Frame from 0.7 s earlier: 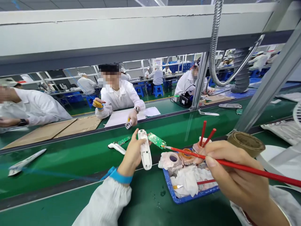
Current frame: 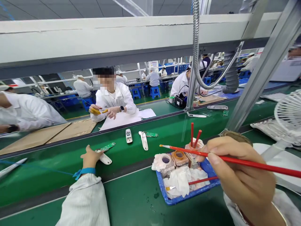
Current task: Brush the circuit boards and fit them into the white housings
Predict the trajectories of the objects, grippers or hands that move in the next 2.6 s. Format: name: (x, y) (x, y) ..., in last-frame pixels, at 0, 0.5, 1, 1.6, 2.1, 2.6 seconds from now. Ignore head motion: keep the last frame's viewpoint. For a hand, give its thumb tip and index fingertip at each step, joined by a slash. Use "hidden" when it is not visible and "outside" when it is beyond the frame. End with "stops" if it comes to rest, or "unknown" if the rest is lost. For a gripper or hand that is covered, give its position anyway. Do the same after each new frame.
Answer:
long red paintbrush: (230, 160) (227, 160) (225, 169) (241, 149) (180, 177) (186, 177)
white housing with wired circuit board: (103, 158) (104, 162) (131, 186) (127, 177) (119, 181) (116, 210)
left hand: (99, 145)/(93, 145) (108, 149)/(107, 143) (143, 159)/(144, 152) (134, 155)/(131, 144) (124, 153)/(116, 137) (125, 165)/(115, 142)
right hand: (210, 158)/(211, 159) (201, 158)/(206, 157) (197, 168)/(197, 169) (225, 146)/(230, 146) (189, 164)/(187, 174) (191, 171)/(186, 179)

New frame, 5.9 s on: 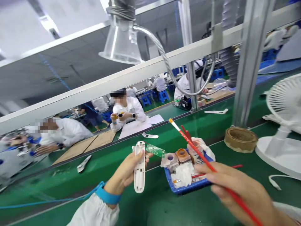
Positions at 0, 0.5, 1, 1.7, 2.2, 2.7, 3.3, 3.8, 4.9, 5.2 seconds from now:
long red paintbrush: (214, 171) (187, 204) outside outside outside (187, 225) (196, 216) (193, 225) (198, 168) (198, 166)
white housing with wired circuit board: (140, 167) outside outside outside outside outside outside outside (131, 174) (139, 170)
left hand: (146, 151)/(149, 154) outside (134, 221)/(148, 221) (145, 224)/(144, 198) (140, 218)/(137, 197) (134, 218)/(133, 197) (132, 221)/(129, 198) (132, 221)/(131, 198) (132, 160)/(131, 155) (141, 154)/(139, 150)

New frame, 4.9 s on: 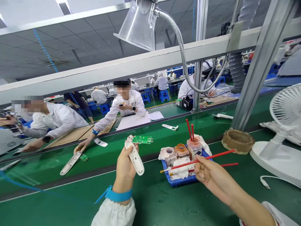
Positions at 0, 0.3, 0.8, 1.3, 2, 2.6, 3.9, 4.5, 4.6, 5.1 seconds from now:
white housing with wired circuit board: (135, 157) (145, 154) (144, 159) (159, 167) (161, 158) (160, 156) (161, 161) (163, 166) (162, 165) (161, 163)
left hand: (133, 147)/(132, 142) (142, 142)/(142, 138) (144, 143)/(145, 138) (159, 156)/(154, 137) (155, 157)/(167, 148) (159, 154)/(160, 141) (160, 152)/(169, 142) (167, 156)/(170, 145) (164, 153)/(169, 144) (160, 152)/(166, 144)
right hand: (195, 155)/(198, 162) (196, 158)/(196, 157) (209, 164)/(205, 160) (183, 161)/(173, 171) (165, 176)/(162, 170) (161, 165)/(166, 167) (167, 156)/(164, 139) (168, 148)/(164, 140) (167, 152)/(163, 139) (165, 156)/(162, 141)

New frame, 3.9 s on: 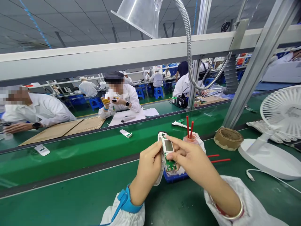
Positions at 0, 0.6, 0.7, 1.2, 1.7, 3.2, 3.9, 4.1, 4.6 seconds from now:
left hand: (160, 150)/(170, 139) (167, 153)/(170, 142) (164, 150)/(169, 142) (161, 149)/(167, 142) (157, 145)/(147, 132) (160, 150)/(162, 138) (162, 148)/(153, 134) (164, 148)/(155, 135) (164, 146)/(156, 137)
right hand: (168, 153)/(164, 136) (171, 146)/(164, 137) (169, 149)/(163, 136) (166, 154)/(163, 138) (167, 153)/(165, 137) (168, 158)/(161, 141) (168, 156)/(165, 139) (168, 156)/(165, 140) (163, 153)/(160, 138)

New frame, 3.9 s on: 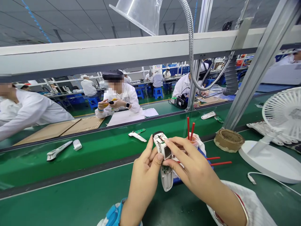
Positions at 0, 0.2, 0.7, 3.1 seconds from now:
long red paintbrush: (209, 159) (209, 159) (209, 159) (199, 158)
white housing with wired circuit board: (164, 161) (163, 164) (162, 163) (96, 144)
white housing with wired circuit board: (137, 136) (137, 136) (137, 136) (97, 146)
left hand: (162, 152)/(152, 135) (164, 152)/(155, 137) (163, 148)/(155, 139) (101, 134)/(102, 136)
right hand: (168, 160)/(165, 142) (168, 160)/(165, 142) (163, 157)/(159, 141) (188, 153)/(183, 161)

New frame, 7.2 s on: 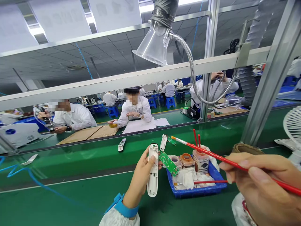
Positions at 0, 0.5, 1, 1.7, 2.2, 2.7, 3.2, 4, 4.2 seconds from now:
long red paintbrush: (236, 165) (237, 173) (237, 181) (242, 187) (238, 196) (214, 179) (203, 172) (224, 178) (224, 178)
white housing with wired circuit board: (153, 170) (153, 172) (153, 173) (152, 176) (152, 175) (149, 172) (141, 167) (160, 175) (160, 181)
left hand: (156, 155)/(151, 145) (156, 158)/(151, 146) (155, 158)/(152, 146) (156, 159)/(152, 147) (156, 159)/(152, 147) (152, 157)/(149, 146) (145, 155)/(138, 141) (163, 164)/(159, 146) (165, 169)/(162, 149)
right hand: (246, 168)/(243, 166) (234, 171)/(228, 171) (208, 169)/(203, 175) (213, 173)/(211, 180) (208, 176)/(210, 185) unknown

